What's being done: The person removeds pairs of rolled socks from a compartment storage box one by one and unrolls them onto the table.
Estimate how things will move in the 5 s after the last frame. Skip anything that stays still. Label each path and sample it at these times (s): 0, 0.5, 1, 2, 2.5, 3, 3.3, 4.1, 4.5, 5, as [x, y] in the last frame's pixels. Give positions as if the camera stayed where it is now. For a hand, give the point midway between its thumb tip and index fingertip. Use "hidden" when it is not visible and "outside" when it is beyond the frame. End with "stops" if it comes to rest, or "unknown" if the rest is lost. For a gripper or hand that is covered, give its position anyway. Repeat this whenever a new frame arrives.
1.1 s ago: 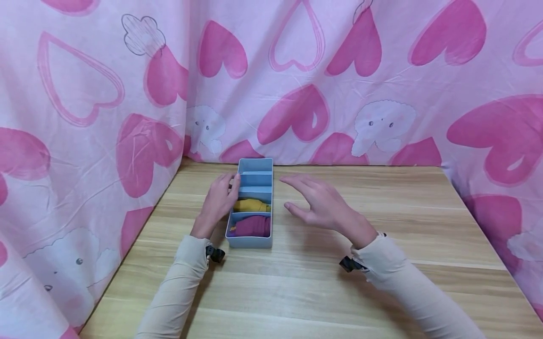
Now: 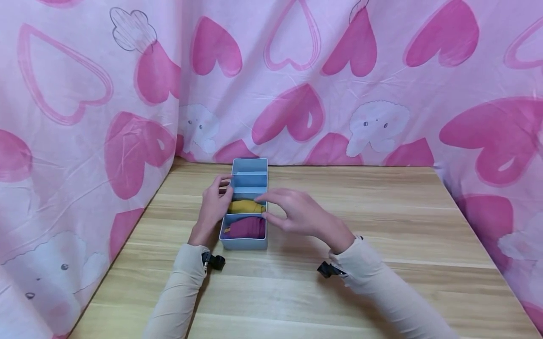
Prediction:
pair of purple socks with yellow toes: [246, 228] [246, 228] [242, 228] [242, 228] [242, 228] [242, 228] [242, 228] [241, 224] [247, 211] [268, 214]
right hand: [259, 210] [252, 225] [249, 228] [249, 232] [249, 232] [249, 231] [249, 231] [250, 225] [256, 214] [277, 219]

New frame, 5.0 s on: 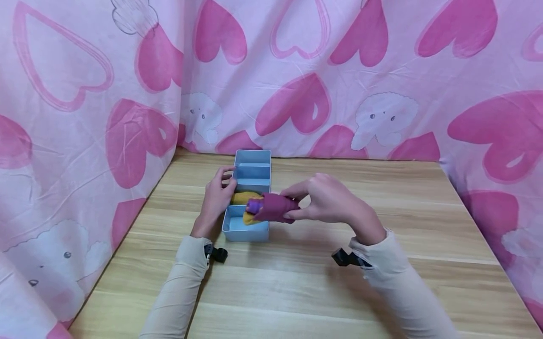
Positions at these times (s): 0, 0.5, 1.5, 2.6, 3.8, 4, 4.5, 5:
pair of purple socks with yellow toes: [272, 208] [293, 222] [299, 211] [297, 206] [298, 209] stops
left hand: [234, 173] [234, 172] [256, 174] [309, 235] [310, 241] [311, 240] [311, 240] [315, 248]
right hand: [281, 213] [302, 225] [305, 209] [304, 202] [303, 201] [304, 204] [305, 195] [303, 198]

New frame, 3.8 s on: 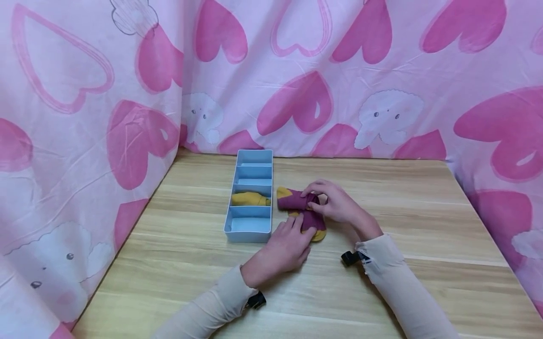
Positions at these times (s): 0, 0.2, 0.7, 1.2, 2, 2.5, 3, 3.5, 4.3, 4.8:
left hand: [313, 242] [313, 241] [314, 241] [318, 249] [320, 254] [317, 258] stops
right hand: [306, 201] [306, 204] [308, 196] [305, 198] [306, 194] [307, 198] [304, 195] [306, 186] stops

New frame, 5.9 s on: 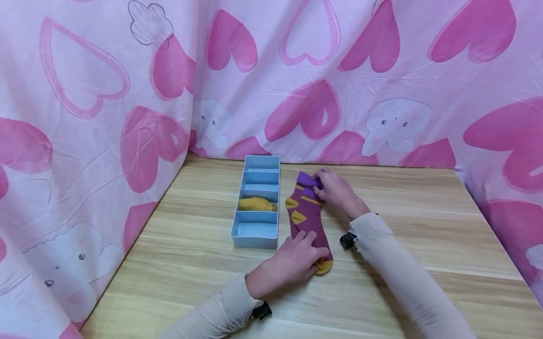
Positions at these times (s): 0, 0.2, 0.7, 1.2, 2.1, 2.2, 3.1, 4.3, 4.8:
pair of purple socks with yellow toes: [308, 217] [306, 217] [306, 213] [306, 212] [308, 211] [308, 211] [315, 207] stops
left hand: [324, 267] [324, 267] [324, 266] [326, 266] [323, 259] [325, 259] [322, 247] [321, 258] [322, 260]
right hand: [315, 184] [318, 178] [322, 180] [320, 182] [324, 180] [325, 179] [332, 183] [336, 190] [326, 186]

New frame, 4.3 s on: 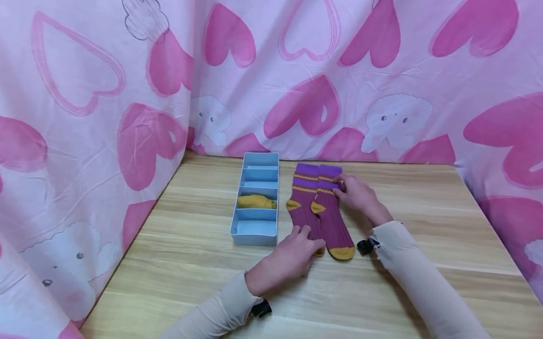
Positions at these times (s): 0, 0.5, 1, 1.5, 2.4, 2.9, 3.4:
left hand: [321, 255] [321, 258] [299, 211] [259, 184] [245, 178] stops
right hand: [336, 187] [326, 184] [296, 183] [274, 194] [259, 203] stops

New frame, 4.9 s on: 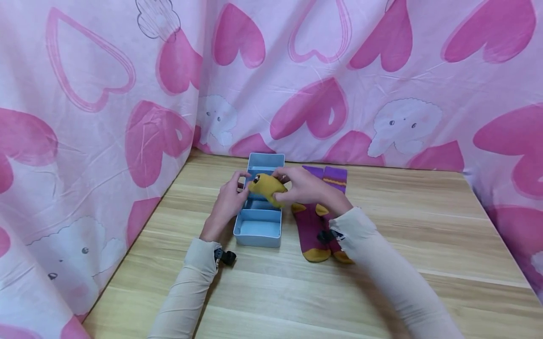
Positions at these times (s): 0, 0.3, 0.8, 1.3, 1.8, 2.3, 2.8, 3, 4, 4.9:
pair of mustard yellow socks: [268, 188] [280, 183] [308, 186] [338, 196] [361, 208] [368, 209] stops
left hand: [251, 179] [251, 179] [251, 179] [251, 180] [251, 179] [251, 179] [252, 179] [273, 183] [377, 237] [375, 239]
right hand: [271, 191] [283, 183] [312, 187] [342, 196] [364, 208] [371, 206] [373, 203] stops

